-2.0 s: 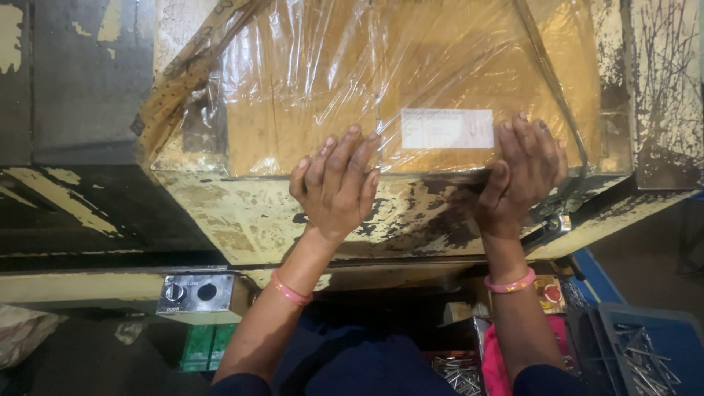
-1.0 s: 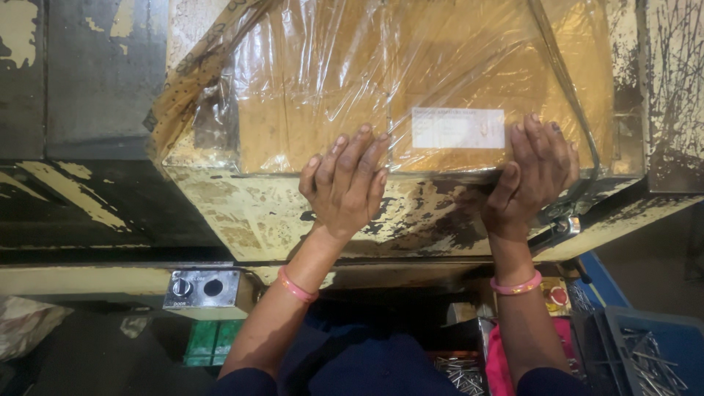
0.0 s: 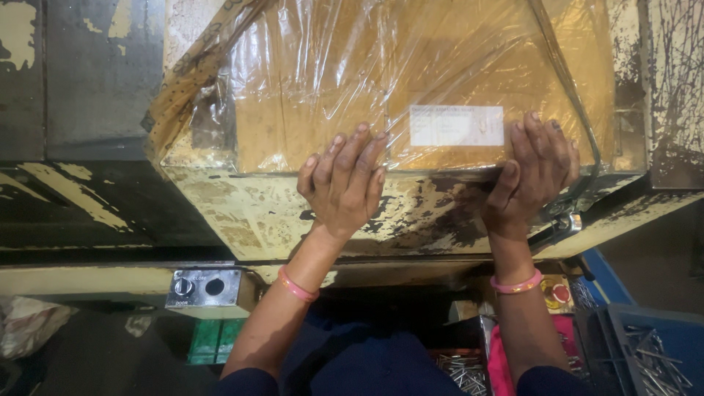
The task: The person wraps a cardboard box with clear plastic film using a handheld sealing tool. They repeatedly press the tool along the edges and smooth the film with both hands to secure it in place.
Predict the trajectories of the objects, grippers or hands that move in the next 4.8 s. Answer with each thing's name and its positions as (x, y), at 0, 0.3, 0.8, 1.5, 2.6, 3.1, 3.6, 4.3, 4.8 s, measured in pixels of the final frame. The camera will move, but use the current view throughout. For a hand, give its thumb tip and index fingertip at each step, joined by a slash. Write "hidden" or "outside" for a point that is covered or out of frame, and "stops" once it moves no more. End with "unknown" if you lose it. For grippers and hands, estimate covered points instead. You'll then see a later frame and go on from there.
sliding machine door with plastic-covered cardboard top: (416, 134) (416, 134) (416, 134) (416, 134) (416, 134) (416, 134) (416, 134) (416, 134) (392, 188)
left hand: (382, 168)/(378, 136) (382, 169)/(378, 137) (382, 168)/(379, 136) (380, 168)/(377, 137) (381, 166)/(378, 134) (378, 163)/(372, 130) (391, 174)/(378, 143) (524, 236)/(528, 210) (553, 233)/(543, 212)
right hand: (514, 162)/(509, 126) (514, 161)/(507, 128) (516, 162)/(510, 127) (512, 160)/(510, 126) (515, 161)/(512, 126) (516, 158)/(522, 123) (549, 216)/(545, 196) (524, 300)/(523, 295) (524, 307)/(525, 301)

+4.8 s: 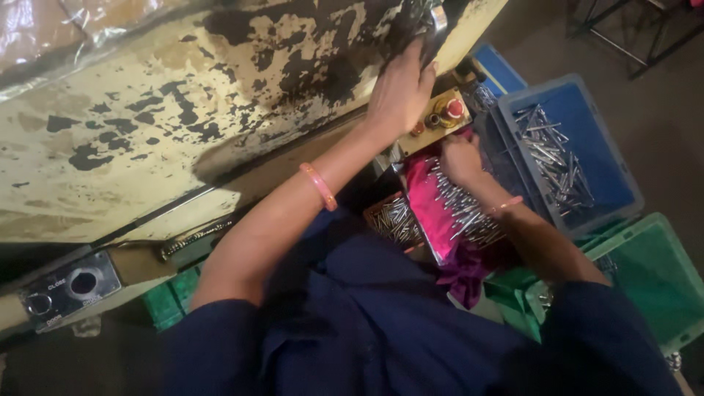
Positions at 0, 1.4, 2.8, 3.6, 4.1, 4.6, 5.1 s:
sliding machine door with plastic-covered cardboard top: (209, 77) outside outside outside outside stops
small steel pin: hidden (284, 116) outside hidden hidden hidden hidden
black rotary switch knob: (40, 304) (40, 304) (40, 304) (40, 304) (45, 297) (50, 292) (63, 293)
left hand: (432, 64)/(419, 42) (184, 130)/(198, 136) (169, 190)/(171, 188) (175, 195)/(175, 193) (70, 238)/(54, 235) (50, 286)/(47, 303) (59, 292)/(58, 299)
right hand: (446, 157)/(446, 151) (301, 86)/(290, 96) outside outside outside outside outside

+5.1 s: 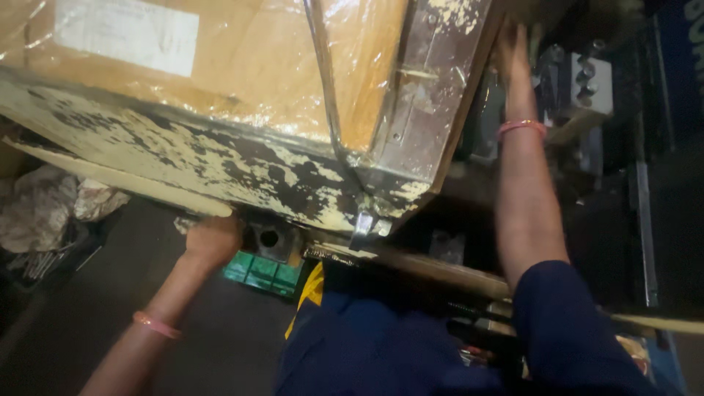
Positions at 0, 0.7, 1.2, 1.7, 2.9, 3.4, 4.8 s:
sliding machine door with plastic-covered cardboard top: (143, 72) (143, 72) (143, 72) (198, 94) (482, 214) (472, 170) (530, 169)
left hand: (236, 226)/(231, 228) (232, 215)/(238, 227) (246, 228)/(234, 227) (350, 248)/(346, 223) (548, 318)/(566, 281) (654, 318)/(675, 289) (503, 194)/(520, 141)
right hand: (516, 15)/(496, 22) outside (488, 8)/(477, 8) (473, 123)/(484, 127) outside/(619, 367) (593, 395)/(586, 349) (676, 230)/(689, 164)

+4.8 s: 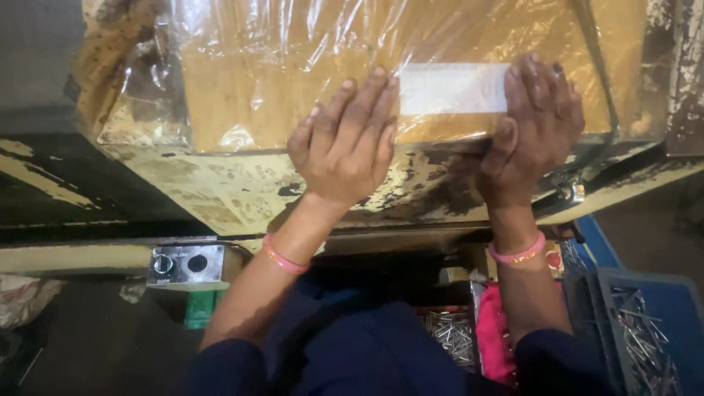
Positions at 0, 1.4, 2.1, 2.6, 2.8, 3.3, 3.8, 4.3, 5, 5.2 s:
left hand: (390, 124)/(389, 80) (394, 138)/(389, 96) stops

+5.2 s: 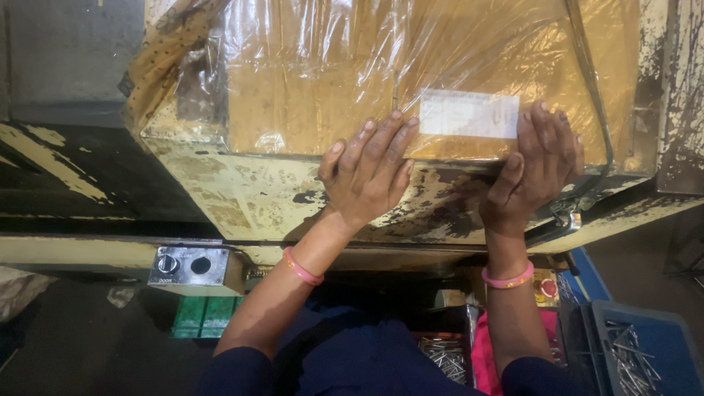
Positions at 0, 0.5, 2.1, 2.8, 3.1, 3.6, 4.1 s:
left hand: (410, 158)/(409, 122) (410, 159)/(409, 121) (502, 230)/(514, 193) (571, 227)/(559, 210) (575, 223)/(569, 220) (567, 224)/(561, 223) (559, 222)/(549, 225)

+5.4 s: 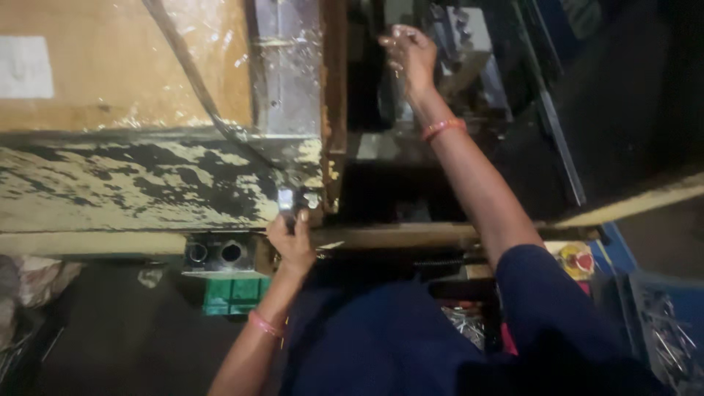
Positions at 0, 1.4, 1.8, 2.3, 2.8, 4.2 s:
sliding machine door with plastic-covered cardboard top: (83, 88) (50, 107) (53, 111) (17, 110) (205, 145) (205, 145)
small steel pin: (400, 38) (386, 13) (380, 15) hidden hidden hidden
black rotary switch knob: (197, 253) (197, 253) (197, 253) (197, 253) (207, 279) (194, 287)
left hand: (304, 211)/(302, 220) (300, 227)/(300, 223) (299, 229)/(299, 222) (301, 229)/(299, 223) (224, 272)/(216, 273) (197, 285)/(184, 284)
right hand: (397, 32)/(395, 29) outside/(390, 6) outside/(386, 9) outside unknown

